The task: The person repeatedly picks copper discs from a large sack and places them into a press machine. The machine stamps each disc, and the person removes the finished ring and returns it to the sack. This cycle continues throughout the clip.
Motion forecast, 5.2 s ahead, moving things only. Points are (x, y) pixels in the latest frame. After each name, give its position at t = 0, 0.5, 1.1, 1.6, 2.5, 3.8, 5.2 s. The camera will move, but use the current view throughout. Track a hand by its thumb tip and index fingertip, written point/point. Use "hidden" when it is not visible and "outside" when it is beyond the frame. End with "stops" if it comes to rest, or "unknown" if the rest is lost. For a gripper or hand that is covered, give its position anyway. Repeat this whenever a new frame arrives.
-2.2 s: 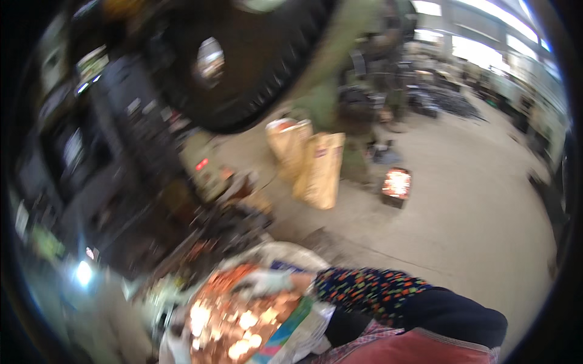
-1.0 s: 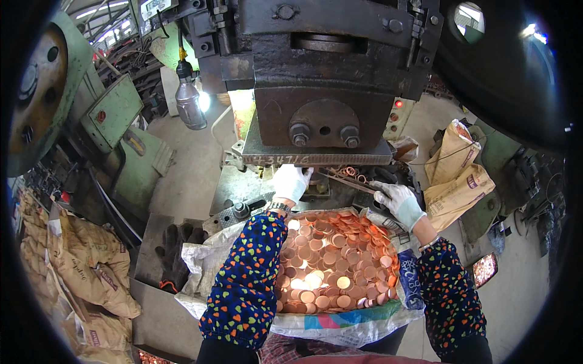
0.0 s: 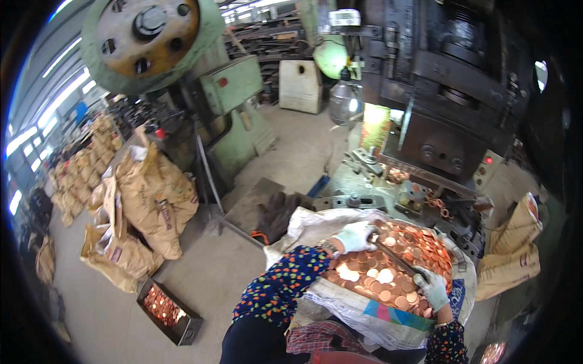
long metal tweezers: (399, 260) (402, 258) (429, 246) (440, 208) (438, 209) (406, 258) (451, 201)
left hand: (374, 248)/(375, 233) (378, 247)/(380, 230) (382, 237)/(382, 229) (395, 221)/(394, 215) (412, 189)/(404, 186) (377, 239)/(375, 234) (400, 186)/(397, 184)
right hand: (417, 278)/(416, 271) (419, 274)/(419, 268) (432, 264)/(433, 251) (454, 225)/(456, 213) (452, 225)/(453, 217) (419, 275)/(418, 268) (455, 211)/(456, 201)

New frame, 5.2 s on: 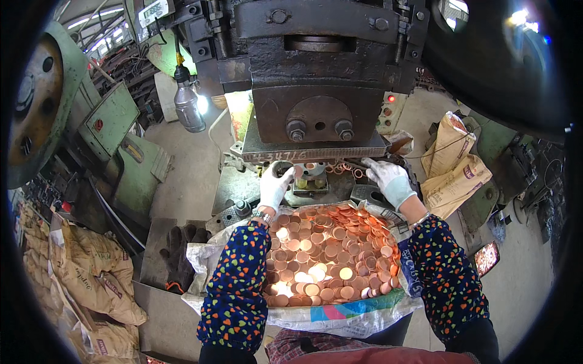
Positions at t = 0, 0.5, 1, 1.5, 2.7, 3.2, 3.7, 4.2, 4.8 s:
long metal tweezers: (359, 163) (348, 177) (342, 221) (336, 233) (354, 168) (355, 165) (345, 170) (324, 226) (325, 212)
copper disc: (297, 171) (304, 166) (311, 161) (311, 161) (311, 161) hidden hidden hidden hidden
copper disc: hidden hidden hidden hidden (291, 193) (295, 180) (299, 168) (302, 158) hidden
left hand: (293, 169)/(289, 168) (309, 164)/(299, 164) (288, 214)/(286, 205) (294, 237)/(291, 223) (285, 191)/(285, 187) (300, 161)/(292, 163) (310, 161)/(302, 159) (286, 236)/(281, 218) (285, 216)/(284, 197)
right hand: (368, 172)/(365, 161) (372, 187)/(370, 179) (367, 230)/(361, 220) (364, 244)/(360, 236) (377, 179)/(373, 168) (375, 175)/(372, 165) (370, 180)/(366, 172) (349, 240)/(344, 232) (346, 224)/(342, 219)

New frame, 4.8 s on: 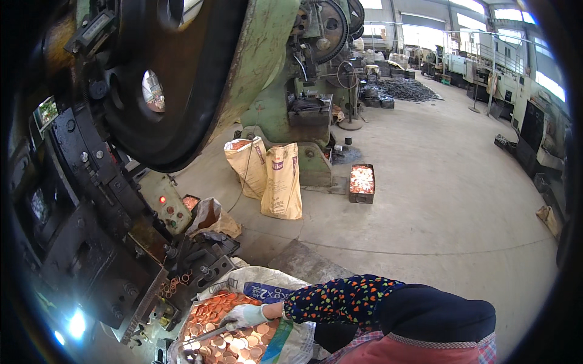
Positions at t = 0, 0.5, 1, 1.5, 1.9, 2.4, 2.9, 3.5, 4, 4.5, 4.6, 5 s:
long metal tweezers: (208, 335) (203, 333) (186, 305) (182, 289) (186, 303) (195, 327) (228, 345) (222, 331) (213, 323) (174, 293) (174, 284) (179, 293)
copper disc: hidden hidden (184, 363) (158, 329) (157, 325) (156, 320) (156, 320) hidden hidden hidden hidden hidden
copper disc: hidden hidden hidden hidden hidden hidden hidden hidden hidden (165, 349) (160, 338) (158, 332)
left hand: (198, 357)/(181, 347) (190, 349)/(181, 345) outside/(180, 363) (156, 327)/(152, 330) (161, 315)/(157, 320) (201, 358)/(189, 350) outside/(201, 361) (209, 358)/(192, 354) (203, 363)/(183, 357) (164, 346)/(161, 345) (160, 335)/(158, 335) (155, 310)/(152, 318)
right hand: (227, 329)/(223, 325) (224, 326)/(220, 321) (206, 300)/(198, 291) (194, 288)/(183, 279) (204, 295)/(196, 287) (219, 316)/(209, 311) (244, 335)/(239, 328) (240, 321)/(234, 313) (236, 310)/(223, 303) (190, 286)/(181, 280) (188, 280)/(180, 274) (198, 284)/(192, 278)

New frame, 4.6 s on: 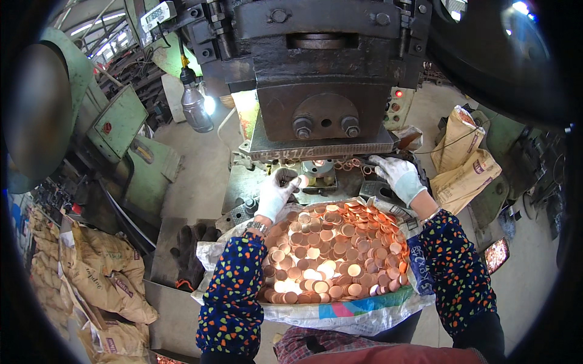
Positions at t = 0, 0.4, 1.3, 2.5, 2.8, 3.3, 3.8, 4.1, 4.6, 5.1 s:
long metal tweezers: (363, 161) (360, 171) (361, 210) (332, 257) (338, 254) (352, 222) (349, 219) (370, 224) (352, 185) (358, 194)
copper disc: (302, 182) (308, 176) (321, 160) hidden hidden hidden hidden hidden hidden hidden
copper disc: hidden hidden hidden hidden hidden hidden hidden hidden (294, 222) (303, 204)
left hand: (299, 180)/(296, 178) (314, 161)/(301, 163) (302, 234)/(298, 217) (304, 233)/(300, 220) (305, 231)/(302, 217) (307, 227)/(305, 214) (302, 227)/(301, 213) (270, 260)/(268, 244) (290, 217)/(288, 211) (312, 179)/(299, 181)
right hand: (379, 170)/(376, 159) (386, 181)/(382, 172) (379, 219)/(372, 206) (349, 272)/(347, 262) (356, 265)/(352, 254) (378, 237)/(375, 229) (374, 232)/(371, 222) (385, 233)/(381, 217) (373, 196)/(371, 183) (385, 206)/(383, 196)

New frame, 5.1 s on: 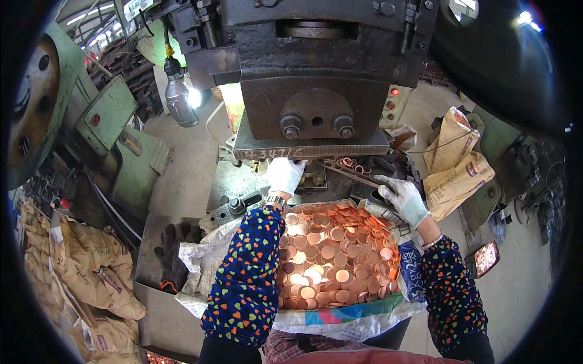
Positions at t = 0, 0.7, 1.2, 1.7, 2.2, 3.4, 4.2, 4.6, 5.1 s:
long metal tweezers: (353, 177) (347, 207) (341, 244) (347, 263) (350, 237) (351, 170) (332, 246) (344, 255) (343, 245)
copper disc: (297, 183) (308, 161) (308, 161) hidden hidden hidden hidden hidden hidden
left hand: (305, 161)/(293, 164) (290, 219)/(287, 207) (274, 261)/(270, 243) (272, 242)/(269, 233) (267, 247)/(269, 235) (307, 156)/(297, 156) (259, 273)/(253, 266) (255, 266)/(251, 259) (251, 258)/(246, 251)
right hand: (381, 189)/(378, 179) (372, 216)/(365, 206) (371, 255)/(364, 243) (369, 289)/(354, 265) (380, 257)/(372, 243) (377, 183)/(373, 171) (368, 255)/(361, 242) (370, 262)/(364, 251) (365, 253)/(361, 239)

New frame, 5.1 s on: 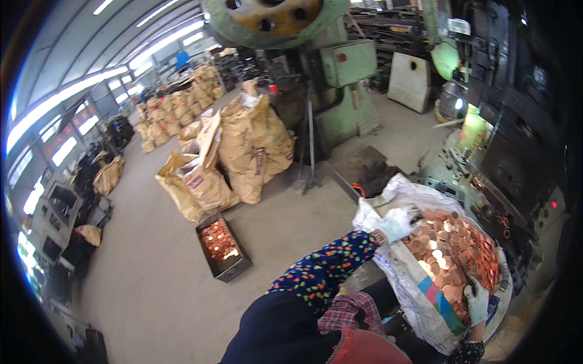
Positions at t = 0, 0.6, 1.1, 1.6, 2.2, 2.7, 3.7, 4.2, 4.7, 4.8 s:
long metal tweezers: (461, 271) hidden hidden hidden hidden (467, 264) (492, 264) (473, 277) (497, 237) (501, 224)
left hand: (420, 222)/(419, 217) (428, 222)/(425, 216) (431, 220)/(426, 216) (427, 220)/(424, 217) (415, 225)/(416, 215) (409, 221)/(408, 217) (414, 239)/(418, 227) (466, 245)/(471, 232) (451, 247)/(452, 240) (452, 242)/(455, 234)
right hand: (468, 287)/(471, 280) (469, 286)/(476, 270) (448, 252)/(451, 248) (443, 244)/(440, 250) (456, 280)/(465, 261) (476, 304)/(467, 287) (487, 288)/(480, 281) (463, 297)/(470, 289) (497, 263)/(503, 252) (505, 245)/(510, 234)

